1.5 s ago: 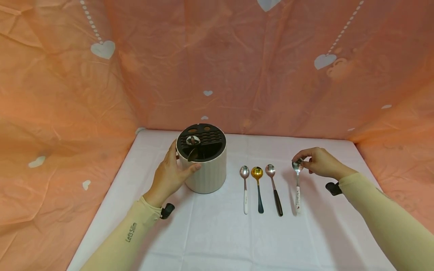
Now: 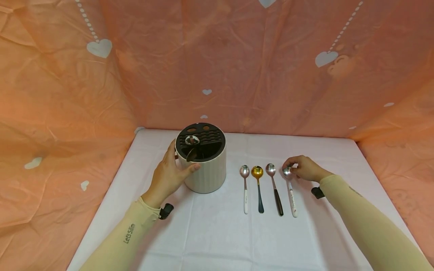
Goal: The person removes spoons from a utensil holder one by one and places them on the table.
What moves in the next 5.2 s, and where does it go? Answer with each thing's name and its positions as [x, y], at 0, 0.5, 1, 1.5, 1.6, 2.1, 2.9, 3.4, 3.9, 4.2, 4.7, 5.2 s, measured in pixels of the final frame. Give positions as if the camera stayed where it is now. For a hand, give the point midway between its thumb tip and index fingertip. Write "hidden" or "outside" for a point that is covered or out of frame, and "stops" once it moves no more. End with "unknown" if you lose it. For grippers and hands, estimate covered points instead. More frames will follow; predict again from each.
right hand: [285, 170] [283, 170] [282, 170] [282, 170] [283, 169] [288, 163] [273, 156] [251, 152] [217, 152] [201, 158] [191, 159] [192, 149]

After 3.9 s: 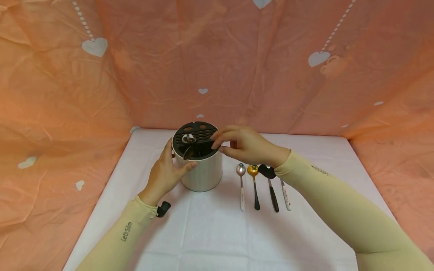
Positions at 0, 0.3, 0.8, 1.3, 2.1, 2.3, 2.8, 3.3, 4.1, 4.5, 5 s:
long copper spoon: [187, 151] [187, 151] [187, 151] [188, 146] [206, 130] [214, 124] [241, 122] [272, 155] [297, 178] [302, 185] [301, 188]
right hand: [214, 150] [198, 156] [189, 157] [189, 147] [206, 106] [218, 96] [249, 96] [275, 130] [294, 154] [299, 163] [295, 166]

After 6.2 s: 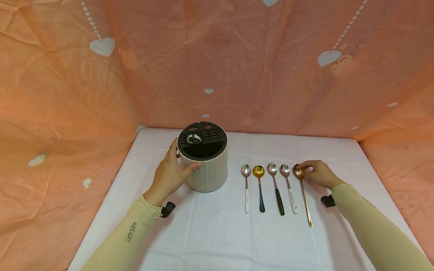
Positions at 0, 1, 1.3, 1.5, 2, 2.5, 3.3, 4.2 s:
right hand: [298, 173] [297, 172] [297, 171] [299, 170] [300, 161] [278, 145] [215, 140] [192, 143]

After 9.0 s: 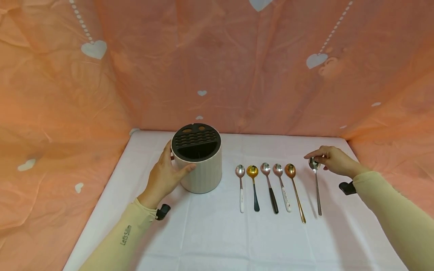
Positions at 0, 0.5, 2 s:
long all-silver spoon: [317, 186] [315, 190] [308, 189]
right hand: [307, 160] [305, 165] [298, 165]

